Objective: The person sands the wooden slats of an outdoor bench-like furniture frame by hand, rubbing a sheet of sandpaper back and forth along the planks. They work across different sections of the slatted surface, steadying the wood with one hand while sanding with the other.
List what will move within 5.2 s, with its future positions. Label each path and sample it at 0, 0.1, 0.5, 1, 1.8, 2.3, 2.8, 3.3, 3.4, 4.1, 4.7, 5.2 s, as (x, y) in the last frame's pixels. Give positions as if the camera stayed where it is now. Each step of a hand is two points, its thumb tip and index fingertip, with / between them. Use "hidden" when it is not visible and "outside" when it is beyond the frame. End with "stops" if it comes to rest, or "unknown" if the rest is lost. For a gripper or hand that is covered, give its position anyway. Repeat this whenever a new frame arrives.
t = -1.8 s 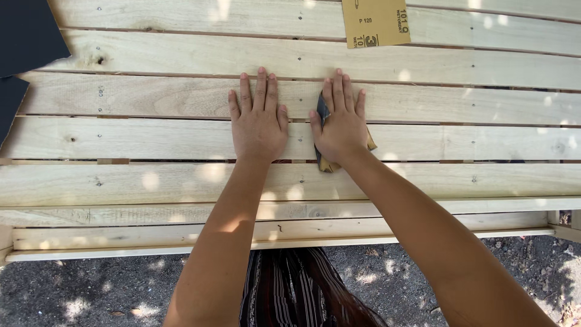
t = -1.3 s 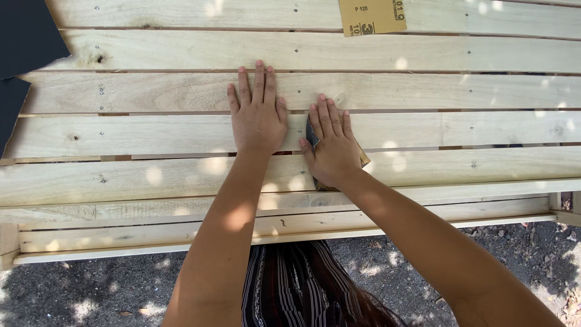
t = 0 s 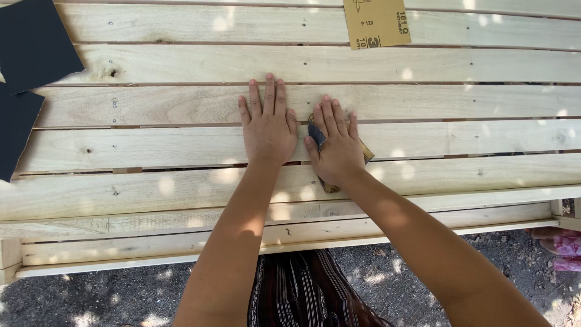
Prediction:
folded worn sandpaper piece: (334, 154) (331, 118) (332, 155) (326, 106) (335, 160) (329, 103) (326, 80) (338, 120) (334, 87) (331, 80) (328, 89) (337, 144)
right hand: (306, 136)/(318, 101) (301, 97)/(316, 63) (303, 136)/(317, 101) (296, 87)/(311, 53) (303, 143)/(314, 107) (299, 85)/(314, 51) (297, 60)/(310, 30) (306, 102)/(320, 72) (304, 63)/(319, 35) (298, 58)/(315, 25) (295, 69)/(313, 37) (306, 129)/(320, 95)

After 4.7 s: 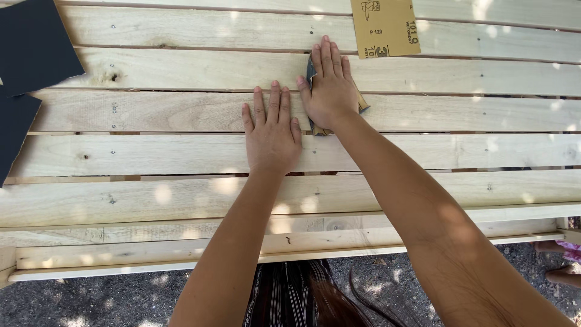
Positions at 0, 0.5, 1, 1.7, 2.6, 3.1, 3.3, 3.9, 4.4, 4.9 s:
folded worn sandpaper piece: (332, 98) (341, 154) (351, 172) (350, 175) (343, 93) (336, 135) (328, 101) (325, 94) (333, 118) (340, 172)
right hand: (300, 77)/(319, 45) (309, 138)/(324, 104) (317, 156)/(331, 120) (319, 157)/(334, 121) (313, 66)/(335, 35) (304, 116)/(320, 82) (296, 80)/(313, 47) (291, 71)/(310, 37) (302, 100)/(321, 66) (310, 158)/(320, 121)

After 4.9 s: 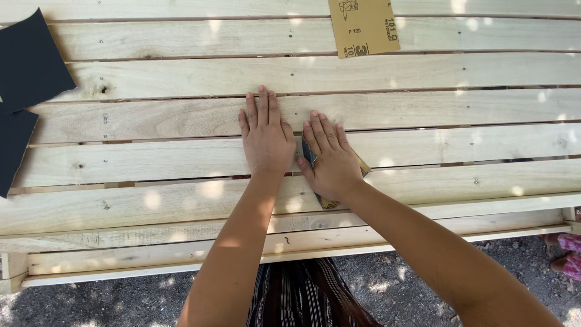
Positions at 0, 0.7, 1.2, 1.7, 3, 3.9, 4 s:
folded worn sandpaper piece: (330, 170) (330, 154) (330, 171) (321, 127) (337, 133) (359, 141) (355, 117)
left hand: (283, 121)/(270, 93) (282, 120)/(268, 93) (282, 121)/(270, 92) (284, 121)/(269, 92) (285, 118)/(268, 90) (317, 126)/(307, 96) (317, 126)/(307, 96)
right hand: (301, 157)/(309, 120) (297, 142)/(308, 106) (296, 156)/(309, 120) (290, 107)/(306, 76) (306, 115)/(323, 82) (329, 122)/(345, 89) (326, 96)/(344, 66)

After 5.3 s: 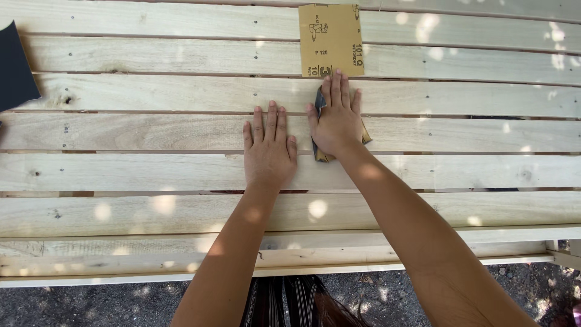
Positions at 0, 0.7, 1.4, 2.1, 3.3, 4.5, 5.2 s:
folded worn sandpaper piece: (338, 127) (345, 111) (352, 101) (375, 99) (365, 153) (357, 136) (337, 148)
left hand: (291, 135)/(281, 106) (298, 135)/(283, 107) (320, 135)/(306, 105) (318, 127)/(304, 96) (351, 184)/(357, 132) (351, 151)/(373, 116) (365, 169)/(356, 137)
right hand: (309, 105)/(330, 76) (319, 90)/(340, 65) (336, 84)/(357, 58) (354, 76)/(358, 58) (371, 159)/(364, 154) (383, 110)/(375, 96) (389, 127)/(391, 110)

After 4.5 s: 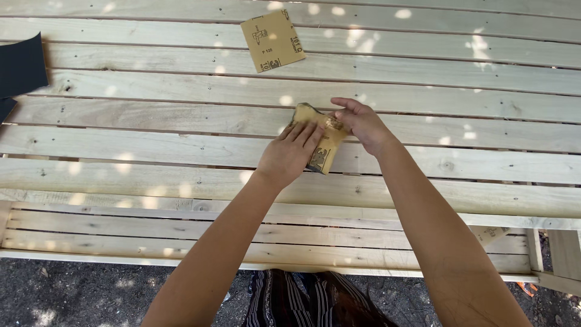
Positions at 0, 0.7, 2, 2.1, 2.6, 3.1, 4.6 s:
folded worn sandpaper piece: (315, 138) (298, 149) (318, 142) (317, 119) (314, 126) (313, 138) (311, 157)
left hand: (309, 151)/(325, 119) (322, 168)/(316, 139) (347, 159)/(339, 131) (348, 131)/(336, 103) (344, 139)/(334, 113) (342, 156)/(337, 129) (341, 173)/(335, 140)
right hand: (339, 116)/(333, 104) (346, 131)/(350, 118) (359, 131)/(369, 111) stops

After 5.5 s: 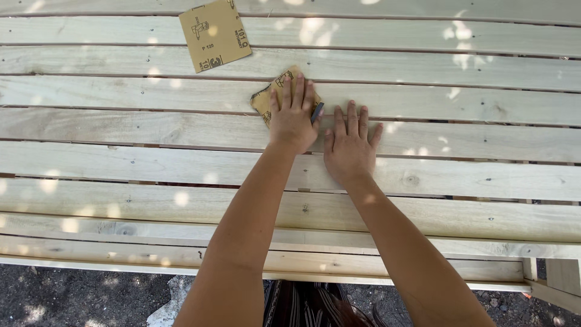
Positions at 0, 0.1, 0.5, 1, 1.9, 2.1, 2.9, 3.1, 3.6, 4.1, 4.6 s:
folded worn sandpaper piece: (287, 98) (289, 109) (297, 127) (293, 151) (279, 146) (280, 106) (295, 163) (303, 129) (314, 137) (314, 151) (281, 156)
left hand: (321, 112)/(308, 82) (325, 124)/(312, 91) (328, 146)/(320, 113) (322, 171)/(318, 137) (312, 162)/(306, 131) (314, 118)/(302, 90) (326, 188)/(325, 154) (335, 147)/(329, 116) (343, 159)/(340, 125) (340, 181)/(342, 143) (313, 175)/(311, 144)
right hand: (329, 132)/(340, 109) (333, 130)/(345, 105) (339, 141)/(352, 116) (341, 141)/(359, 116) (328, 140)/(344, 115) (329, 138)/(344, 113) (342, 135)/(353, 114) (350, 145)/(351, 122) (362, 140)/(373, 118) (356, 135)/(366, 114) (345, 139)/(355, 114)

